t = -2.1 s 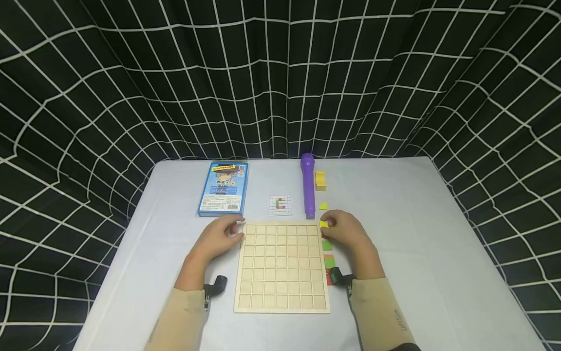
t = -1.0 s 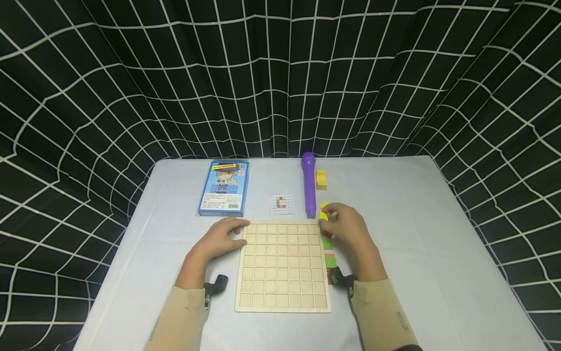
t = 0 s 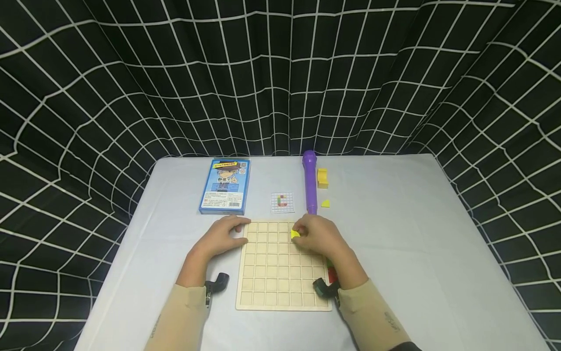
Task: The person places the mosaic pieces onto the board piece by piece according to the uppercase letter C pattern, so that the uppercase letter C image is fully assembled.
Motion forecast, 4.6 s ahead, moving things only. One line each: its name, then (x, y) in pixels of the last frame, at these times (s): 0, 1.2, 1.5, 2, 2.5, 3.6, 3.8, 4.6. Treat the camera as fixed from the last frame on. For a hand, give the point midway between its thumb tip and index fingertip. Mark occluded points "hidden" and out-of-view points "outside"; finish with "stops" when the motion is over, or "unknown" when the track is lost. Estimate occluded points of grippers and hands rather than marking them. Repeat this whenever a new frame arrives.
red square tile: hidden hidden (329, 232) (329, 230) (329, 228) (296, 224) (288, 230) (284, 237)
right hand: (300, 236) (314, 223) (328, 220) (336, 231) (338, 231) (305, 226) (297, 232) (291, 238)

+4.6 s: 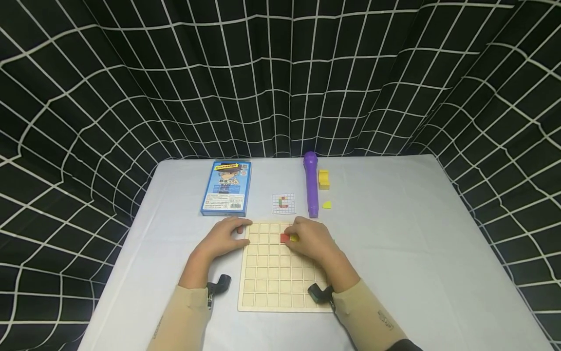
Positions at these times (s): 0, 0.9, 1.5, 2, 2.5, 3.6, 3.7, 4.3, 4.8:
yellow quarter-circle tile: (327, 205) (327, 205) (327, 205) (327, 207) (329, 203) (279, 226) (276, 230) (274, 238) (274, 238)
right hand: (292, 240) (322, 208) (334, 205) (336, 206) (337, 203) (287, 228) (283, 231) stops

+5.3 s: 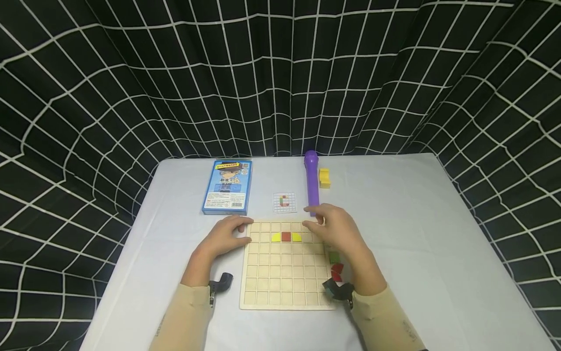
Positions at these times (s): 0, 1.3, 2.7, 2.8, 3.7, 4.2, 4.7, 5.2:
green square tile: hidden (332, 236) (275, 248) stops
right hand: (309, 218) (342, 237) (286, 249) (285, 249) (283, 248) (287, 247) (317, 243) (340, 249)

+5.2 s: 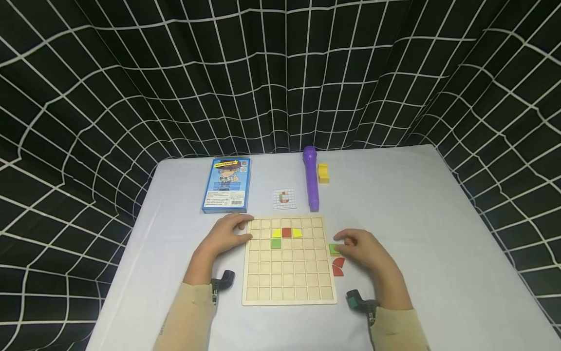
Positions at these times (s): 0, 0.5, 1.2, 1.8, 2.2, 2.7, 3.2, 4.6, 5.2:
green square tile: (334, 250) (334, 237) (300, 234) (275, 256) stops
red quarter-circle tile: (337, 262) (337, 262) (337, 262) (337, 262) (337, 262) (337, 263) (337, 263) (325, 245) (283, 259)
right hand: (340, 243) (342, 240) (306, 236) (282, 258) (282, 259) (310, 262) (347, 267) (333, 248) (289, 260)

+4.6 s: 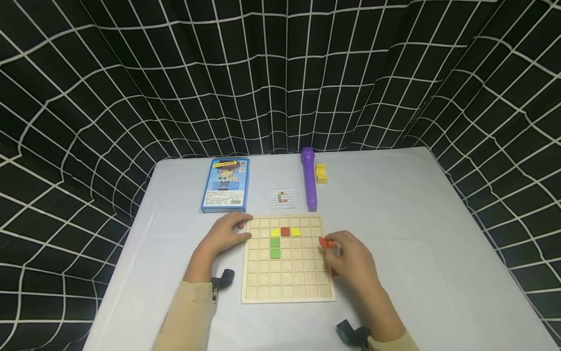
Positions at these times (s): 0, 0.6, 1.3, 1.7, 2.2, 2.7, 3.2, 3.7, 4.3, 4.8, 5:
red quarter-circle tile: (324, 243) (283, 257) (274, 265) stops
orange square tile: (332, 244) (332, 244) (332, 244) (332, 244) (332, 244) (333, 243) (333, 243) (332, 236) (331, 235) (305, 244) (292, 256)
right hand: (332, 246) (288, 258) (282, 267) (280, 266) (293, 257) (320, 244) (342, 245) (343, 243) (338, 236) (312, 246) (300, 258)

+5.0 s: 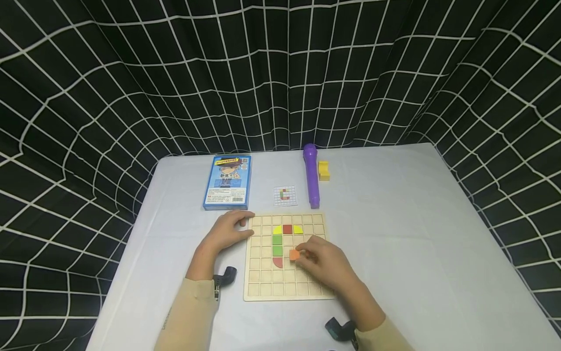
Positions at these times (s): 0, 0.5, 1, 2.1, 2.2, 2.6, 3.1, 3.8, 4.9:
red quarter-circle tile: hidden hidden hidden (339, 263) (340, 260) (342, 257) (343, 255) (342, 258) (307, 260)
right hand: (302, 256) (297, 263) (302, 258) (343, 264) (344, 262) (348, 256) (349, 258) (349, 260) (309, 262)

